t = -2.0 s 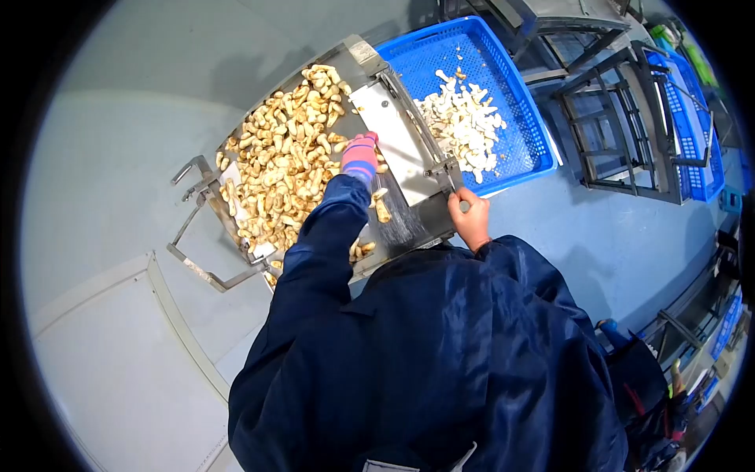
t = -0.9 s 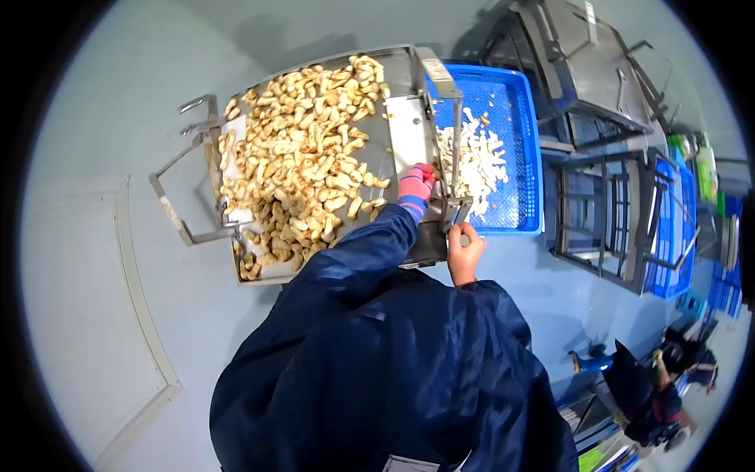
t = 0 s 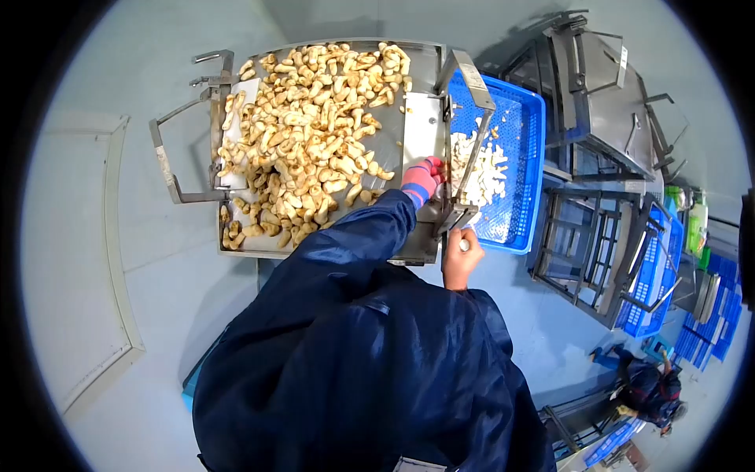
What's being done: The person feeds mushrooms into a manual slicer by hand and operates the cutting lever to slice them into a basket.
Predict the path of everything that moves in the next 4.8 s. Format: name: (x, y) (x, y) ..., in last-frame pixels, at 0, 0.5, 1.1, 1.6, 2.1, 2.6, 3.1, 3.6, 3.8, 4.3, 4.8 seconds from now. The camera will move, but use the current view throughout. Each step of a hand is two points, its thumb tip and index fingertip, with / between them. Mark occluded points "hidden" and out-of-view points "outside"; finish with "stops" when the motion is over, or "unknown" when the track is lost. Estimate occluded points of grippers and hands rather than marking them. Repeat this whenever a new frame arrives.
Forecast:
pale brown mushroom: hidden hidden (390, 172) (442, 170) (441, 166) (444, 166) (445, 170) (445, 166) (461, 152) hidden hidden
pale brown mushroom: hidden hidden hidden hidden hidden hidden hidden hidden hidden (421, 141) (443, 165)
left hand: (438, 178)/(438, 166) (437, 174)/(439, 164) (386, 175)/(385, 161) (443, 172)/(436, 163) (437, 174)/(437, 157) (441, 173)/(443, 156) (439, 174)/(442, 159) (442, 172)/(442, 156) (456, 164)/(458, 150) (417, 153)/(424, 142) (441, 172)/(442, 155)

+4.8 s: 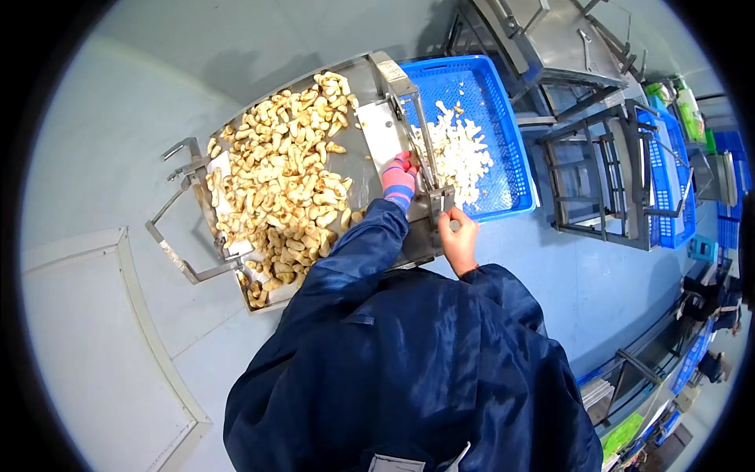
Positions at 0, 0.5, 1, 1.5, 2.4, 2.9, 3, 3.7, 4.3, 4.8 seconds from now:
left hand: (415, 167)/(409, 152) (410, 169)/(408, 153) (414, 171)/(411, 156) (408, 165)/(408, 152) (407, 163)/(403, 151) (411, 167)/(408, 160) (411, 167)/(409, 159) (411, 166)/(409, 159) (411, 168)/(411, 157) (338, 177)/(335, 170)

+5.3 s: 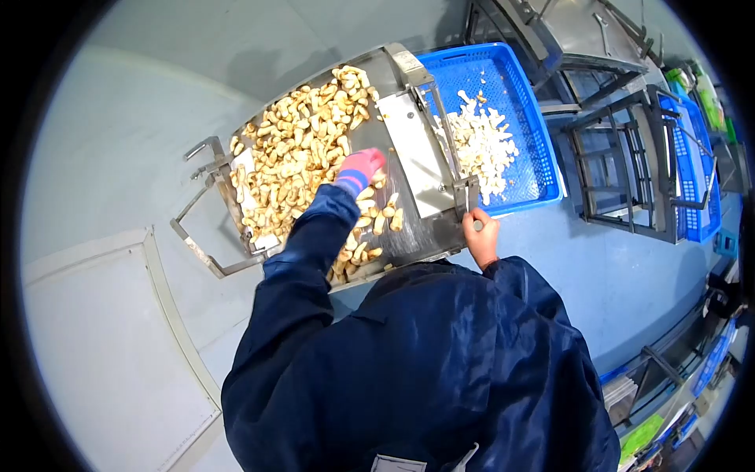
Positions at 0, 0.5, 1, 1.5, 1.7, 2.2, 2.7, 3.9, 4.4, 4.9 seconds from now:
pale brown mushroom: (380, 159) (434, 152) (437, 152) (433, 148) (435, 146) (435, 136) hidden hidden hidden hidden
pale brown mushroom: hidden hidden hidden hidden hidden hidden (425, 144) (437, 151) (439, 150) (441, 137)
left hand: (383, 160)/(380, 159) (436, 157)/(430, 145) (435, 159)/(435, 152) (436, 154)/(435, 148) (435, 155)/(434, 149) (439, 141)/(433, 137) (423, 148)/(421, 139) (437, 158)/(434, 146) (440, 158)/(437, 144) (441, 149)/(443, 134)
right hand: (467, 213)/(469, 221) (467, 202)/(470, 210) (466, 214)/(469, 221) (465, 201)/(467, 213) (466, 216)/(468, 222) (465, 212)/(467, 219) (464, 198)/(470, 208) (464, 202)/(467, 209) (466, 211)/(469, 218) (467, 211)/(470, 219)

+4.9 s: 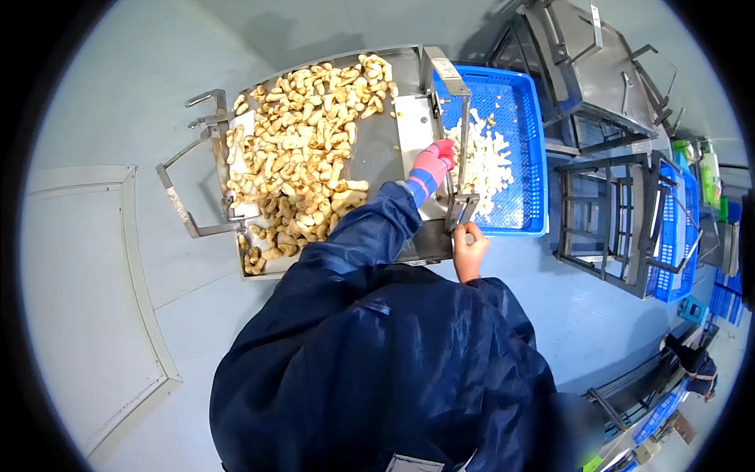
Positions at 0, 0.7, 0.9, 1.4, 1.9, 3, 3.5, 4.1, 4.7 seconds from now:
metal slicer cutting lever: (464, 146) (463, 146) (464, 142) (464, 146) (465, 145) (467, 155) (448, 150) (464, 156) (465, 155)
pale brown mushroom: hidden (423, 152) (438, 162) (439, 157) (442, 159) hidden hidden hidden hidden
pale brown mushroom: hidden hidden hidden hidden hidden (375, 154) (435, 152) (438, 159) (441, 162)
left hand: (449, 160)/(454, 147) (423, 155)/(424, 147) (436, 167)/(433, 153) (438, 167)/(437, 147) (440, 164)/(439, 147) (379, 161)/(378, 148) (433, 154)/(434, 142) (437, 162)/(438, 152) (439, 163)/(439, 157)
right hand: (461, 225)/(461, 233) (462, 221)/(463, 231) (465, 214)/(466, 225) (460, 219)/(463, 226) (464, 216)/(465, 225) (459, 229)/(460, 228) (444, 234)/(449, 220) (463, 222)/(464, 219) (463, 220)/(465, 229)

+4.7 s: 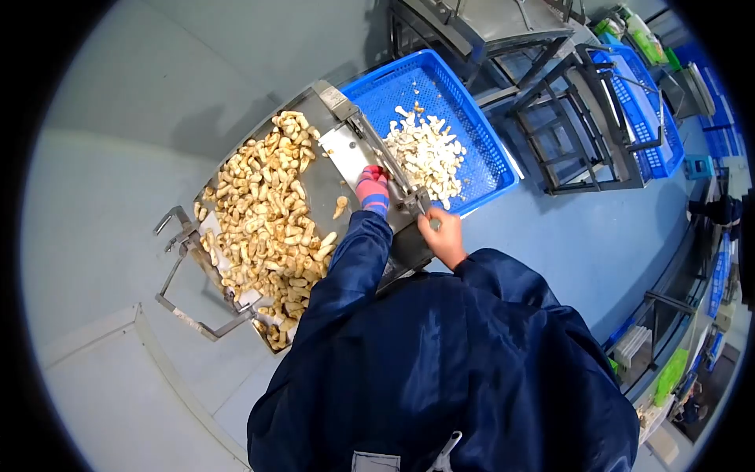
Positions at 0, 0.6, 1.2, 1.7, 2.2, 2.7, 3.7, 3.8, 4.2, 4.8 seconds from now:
pale brown mushroom: hidden hidden (350, 177) (385, 179) (386, 177) (385, 171) hidden hidden hidden hidden
pale brown mushroom: hidden hidden hidden hidden hidden hidden (365, 189) (383, 177) stops
left hand: (384, 175)/(381, 170) (386, 170)/(383, 166) (357, 177)/(352, 165) (386, 181)/(382, 176) (384, 179)/(385, 174) (389, 179)/(381, 168) (366, 183)/(362, 181) (383, 170)/(381, 168) (385, 182)/(378, 174) (385, 177)/(379, 168)

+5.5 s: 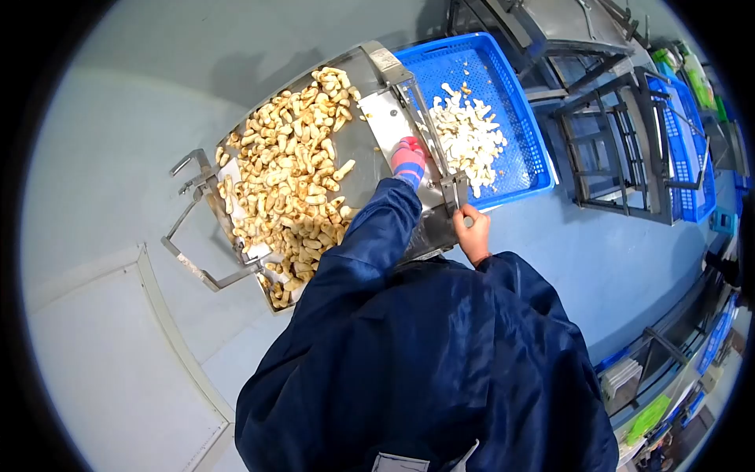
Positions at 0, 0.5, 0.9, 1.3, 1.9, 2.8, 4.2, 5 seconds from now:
pale brown mushroom: hidden hidden hidden (353, 131) (414, 142) (428, 145) hidden hidden
pale brown mushroom: hidden hidden hidden hidden hidden hidden (267, 172) (422, 151)
left hand: (418, 149)/(417, 141) (359, 136)/(357, 130) (422, 139)/(419, 136) (366, 143)/(360, 134) (416, 142)/(403, 134) (427, 157)/(421, 141) (286, 177)/(274, 171) (421, 153)/(417, 148)

